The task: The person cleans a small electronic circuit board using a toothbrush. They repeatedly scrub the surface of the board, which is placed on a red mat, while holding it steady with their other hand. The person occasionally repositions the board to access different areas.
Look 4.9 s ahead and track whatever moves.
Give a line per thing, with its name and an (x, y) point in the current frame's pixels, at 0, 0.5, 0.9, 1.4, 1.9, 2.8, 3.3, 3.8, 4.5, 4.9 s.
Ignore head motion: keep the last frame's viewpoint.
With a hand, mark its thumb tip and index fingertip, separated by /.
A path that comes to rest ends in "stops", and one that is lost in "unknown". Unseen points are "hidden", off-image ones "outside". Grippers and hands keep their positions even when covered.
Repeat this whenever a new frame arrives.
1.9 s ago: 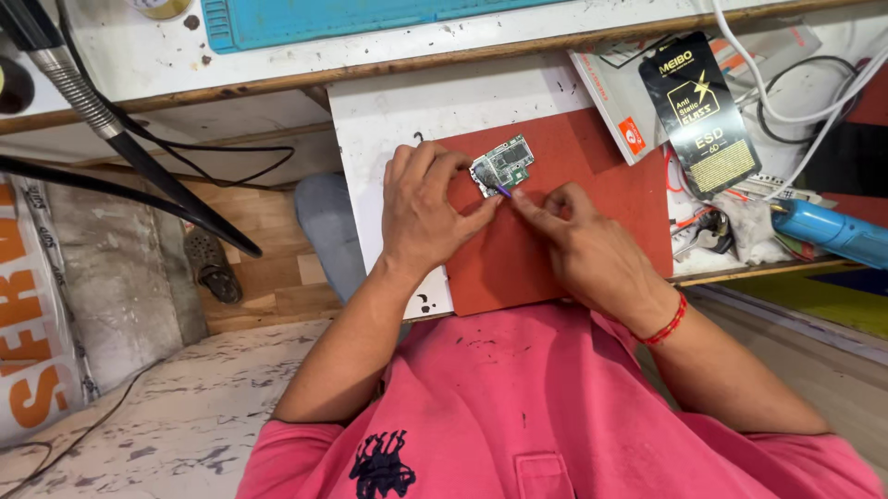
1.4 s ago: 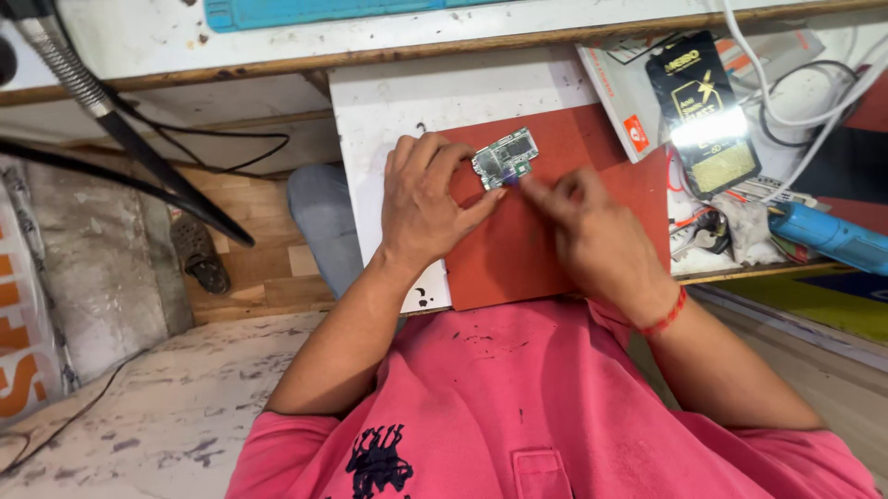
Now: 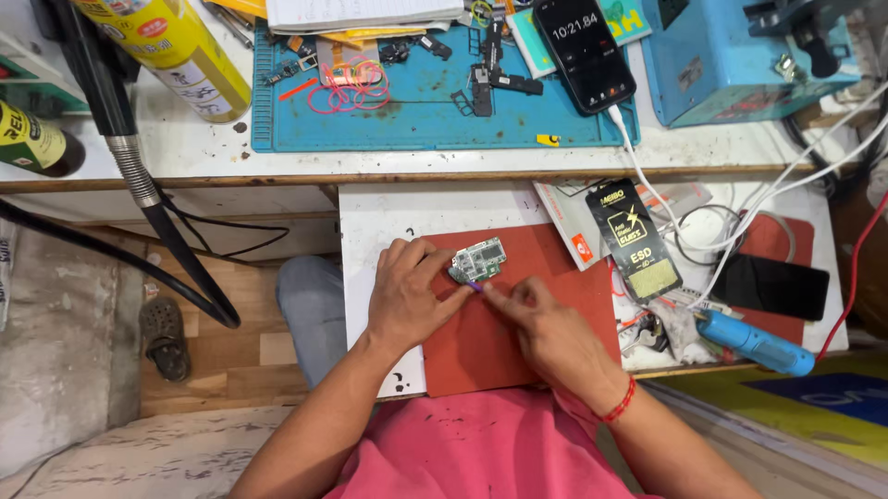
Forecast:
purple toothbrush: (477, 287) (485, 280) (481, 281) (482, 287) (491, 279) (479, 295) (460, 308) (471, 326) (448, 264) (468, 285)
left hand: (467, 291)/(452, 256) (469, 290)/(451, 257) (468, 290)/(452, 255) (470, 290)/(457, 255) (473, 293)/(454, 259) (472, 300)/(451, 249) (457, 294)/(471, 306) (453, 350)/(471, 320) (433, 312)/(442, 276) (447, 319)/(462, 286)
right hand: (527, 313)/(495, 279) (526, 308)/(497, 276) (528, 309)/(492, 273) (534, 307)/(500, 274) (533, 309)/(504, 276) (530, 320)/(497, 289) (498, 322)/(495, 286) (510, 305)/(493, 289) (491, 287)/(490, 245) (484, 283)/(488, 243)

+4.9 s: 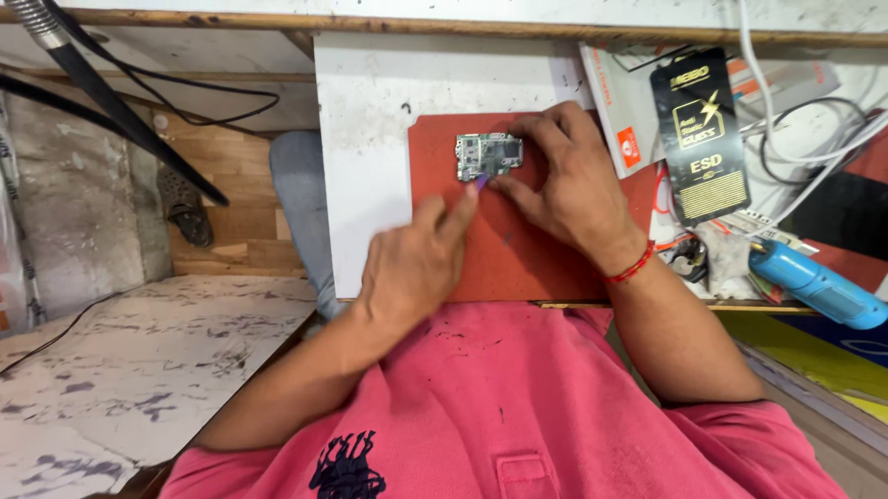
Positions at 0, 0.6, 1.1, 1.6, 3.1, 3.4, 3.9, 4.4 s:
purple toothbrush: (479, 184) (465, 200) (471, 185) (477, 180) (470, 178) (467, 179) (476, 192) (468, 183)
right hand: (500, 183)/(509, 129) (501, 187)/(511, 137) (498, 182)/(506, 135) (508, 181)/(511, 134) (514, 169)/(513, 126) stops

